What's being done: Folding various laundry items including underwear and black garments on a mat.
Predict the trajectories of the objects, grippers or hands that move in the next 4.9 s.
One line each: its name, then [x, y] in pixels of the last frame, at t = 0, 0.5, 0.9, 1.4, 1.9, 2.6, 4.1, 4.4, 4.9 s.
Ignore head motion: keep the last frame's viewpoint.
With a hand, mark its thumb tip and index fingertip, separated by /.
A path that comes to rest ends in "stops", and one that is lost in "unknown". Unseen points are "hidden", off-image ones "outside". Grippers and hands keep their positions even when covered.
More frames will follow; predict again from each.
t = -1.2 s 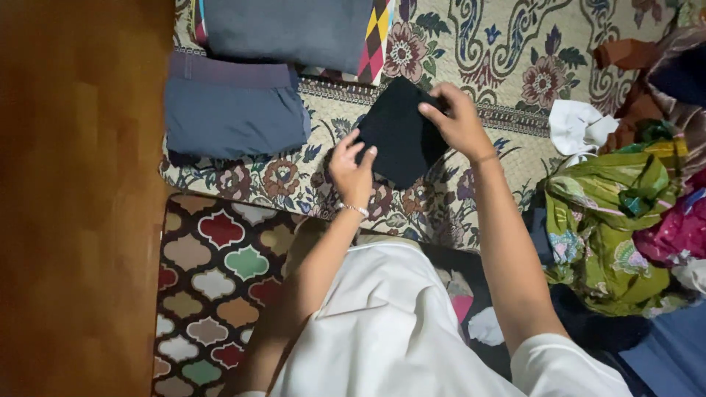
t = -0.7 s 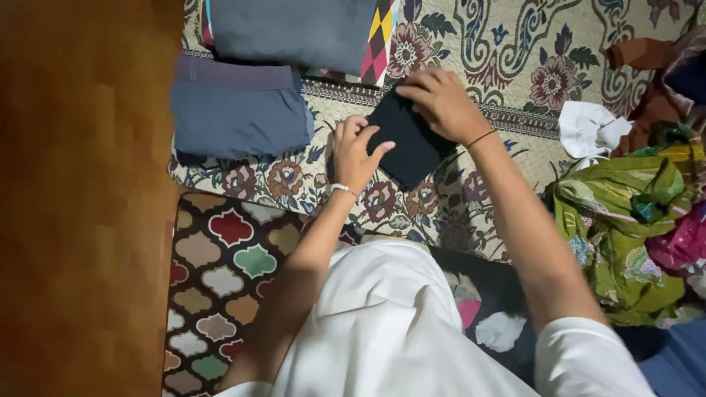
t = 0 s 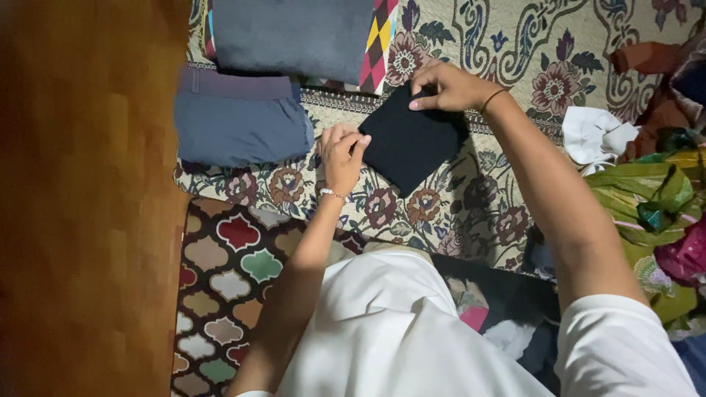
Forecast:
black garment: [413, 138] [415, 138] [409, 134] [416, 135] [414, 136] [418, 139] [404, 192] [404, 189] [400, 188]
left hand: [368, 136]/[362, 139] [368, 140]/[369, 148] [358, 129]/[358, 134] [377, 123]/[376, 124] [367, 129]/[364, 134] [390, 137]/[384, 123] [369, 213]/[371, 206] [386, 204]/[373, 198] [371, 210]/[361, 208]
right hand: [414, 109]/[419, 104] [436, 112]/[443, 104] [410, 89]/[411, 84] [416, 97]/[411, 87] [416, 87]/[416, 82] [408, 86]/[411, 77] [403, 244]/[403, 235] [411, 165]/[415, 144] [384, 166]/[389, 153]

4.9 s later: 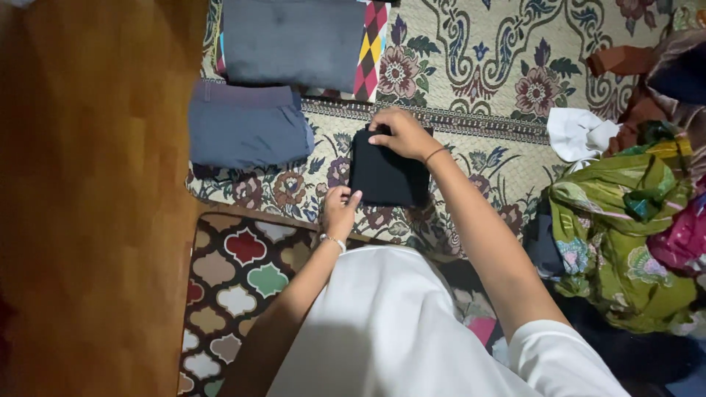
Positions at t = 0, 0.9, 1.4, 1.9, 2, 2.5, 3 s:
black garment: [388, 168] [400, 164] [392, 174] [336, 154] [294, 136] [341, 118] outside
left hand: [362, 194]/[352, 193] [398, 172]/[397, 140] [378, 179]/[355, 155] [311, 163]/[306, 141] [270, 148]/[258, 127] [320, 120]/[307, 107] outside
right hand: [371, 144]/[375, 131] [403, 161]/[427, 135] [400, 189]/[411, 167] [340, 166]/[349, 139] [309, 153]/[318, 123] [358, 125]/[371, 111] outside

